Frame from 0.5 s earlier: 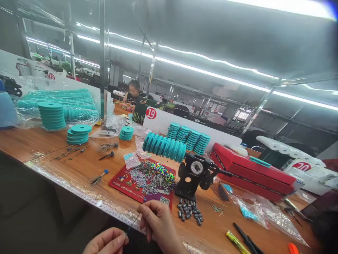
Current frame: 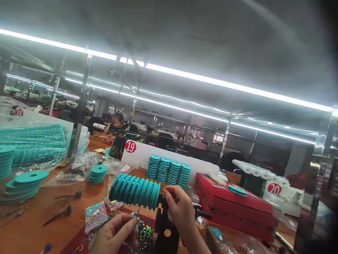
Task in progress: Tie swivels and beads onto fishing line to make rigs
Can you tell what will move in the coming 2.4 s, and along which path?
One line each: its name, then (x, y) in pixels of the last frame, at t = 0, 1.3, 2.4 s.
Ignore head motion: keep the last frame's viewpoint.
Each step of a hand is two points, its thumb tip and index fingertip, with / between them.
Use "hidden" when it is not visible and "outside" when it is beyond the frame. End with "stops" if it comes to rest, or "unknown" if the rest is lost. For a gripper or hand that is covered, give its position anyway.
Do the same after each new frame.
fishing line rig with small dark fittings: (139, 211) (156, 197) (156, 198)
right hand: (165, 192)/(162, 195) (165, 184)/(161, 185) (163, 184)/(160, 186)

